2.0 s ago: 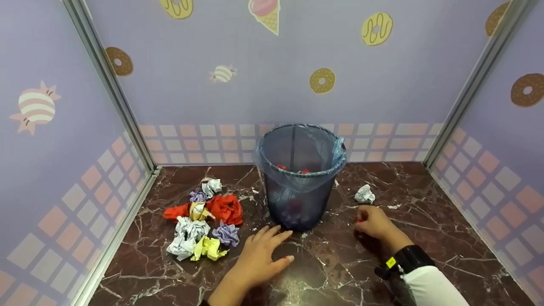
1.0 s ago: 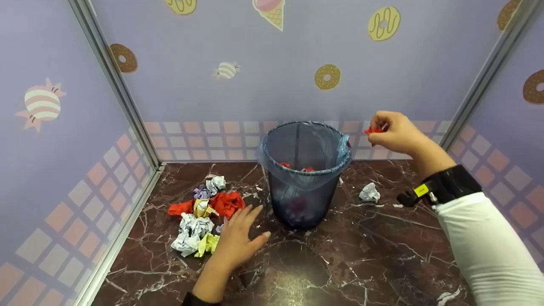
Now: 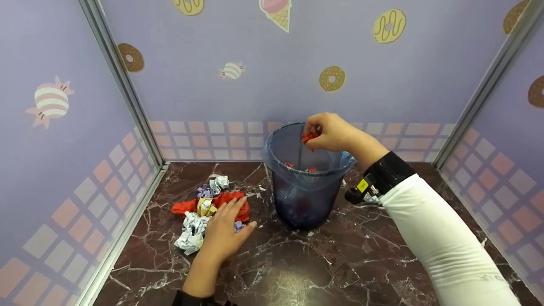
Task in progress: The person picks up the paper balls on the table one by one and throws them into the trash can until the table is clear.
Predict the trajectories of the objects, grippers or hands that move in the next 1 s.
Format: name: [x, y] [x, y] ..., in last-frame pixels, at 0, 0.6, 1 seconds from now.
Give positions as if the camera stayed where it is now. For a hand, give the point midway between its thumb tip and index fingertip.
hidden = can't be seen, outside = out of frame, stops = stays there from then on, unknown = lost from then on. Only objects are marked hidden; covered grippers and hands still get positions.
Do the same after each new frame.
small red paper ball: [309, 137] [306, 159] [306, 159]

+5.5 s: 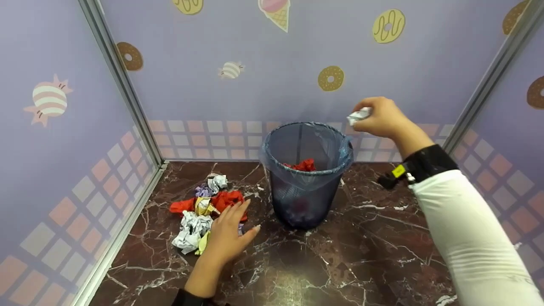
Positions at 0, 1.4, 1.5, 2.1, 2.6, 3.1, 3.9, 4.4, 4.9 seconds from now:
white paper ball: [359, 116] [307, 165] stops
left hand: [252, 210] [243, 209] [243, 209] [244, 207] [245, 207] [250, 210] [251, 211] [237, 203] [198, 205]
right hand: [349, 120] [290, 120] [290, 118] [337, 115] [398, 156] [393, 200] [385, 203] [374, 199] [327, 217]

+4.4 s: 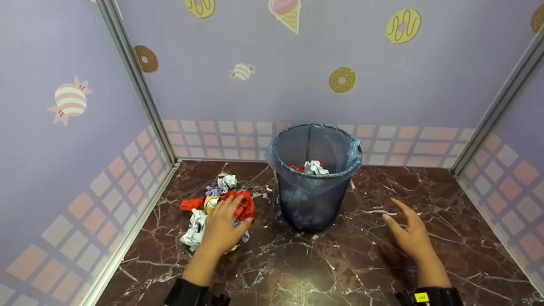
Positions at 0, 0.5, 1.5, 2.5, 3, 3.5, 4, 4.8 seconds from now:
white paper ball: [191, 240] [191, 240] [196, 236] [185, 229] [187, 180] [240, 141] [295, 136] [307, 139]
left hand: [243, 203] [206, 204] [197, 232] [188, 227] [192, 179] [242, 144] [293, 138] [307, 138]
right hand: [384, 204] [333, 221] [277, 247] [299, 234] [342, 218] [387, 209] stops

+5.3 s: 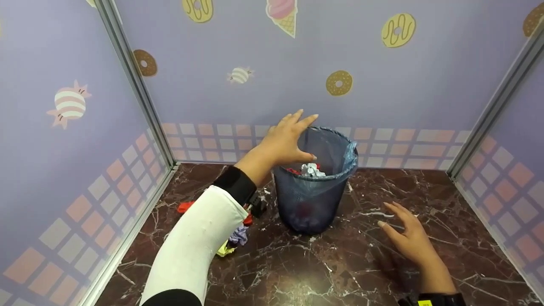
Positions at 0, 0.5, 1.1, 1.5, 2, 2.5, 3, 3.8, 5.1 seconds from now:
white paper ball: [195, 220] [195, 220] [195, 220] [195, 220] [198, 225] [197, 225] [195, 225] [191, 193] [310, 135]
left hand: [313, 134] [274, 130] [207, 169] [197, 207] [198, 221] [197, 224] [195, 223] [194, 191] [307, 135]
right hand: [378, 211] [370, 208] [319, 231] [300, 244] [303, 245] [305, 244] [308, 242] [335, 224] [394, 210]

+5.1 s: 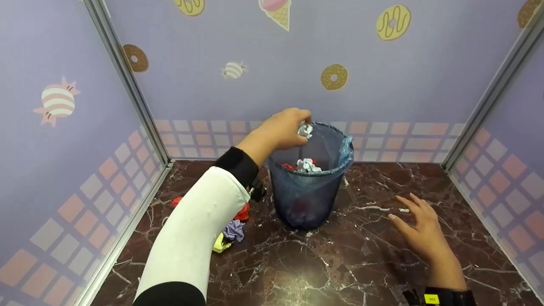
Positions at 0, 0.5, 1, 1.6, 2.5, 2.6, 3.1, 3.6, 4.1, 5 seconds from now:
left hand: [302, 131] [306, 128] [316, 119] [274, 121] [210, 209] [210, 213] [208, 222] [205, 223] stops
right hand: [389, 204] [386, 204] [385, 204] [370, 206] [325, 226] [324, 227] [326, 227] [325, 227] [326, 226] [330, 223]

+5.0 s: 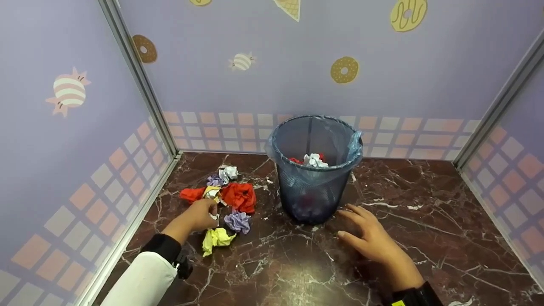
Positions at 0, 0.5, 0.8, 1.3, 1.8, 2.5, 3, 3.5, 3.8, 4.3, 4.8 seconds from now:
white paper ball: [213, 216] [198, 202] [199, 175] [238, 131] [295, 122] [314, 124] [310, 160] stops
left hand: [208, 216] [194, 201] [197, 175] [236, 134] [288, 123] [307, 124] [322, 118] [313, 114] [284, 116] [228, 148] [219, 201]
right hand: [336, 219] [345, 212] [362, 210] [394, 209] [423, 208] [420, 209] [418, 209] [415, 208] [397, 207] [355, 217] [324, 232]

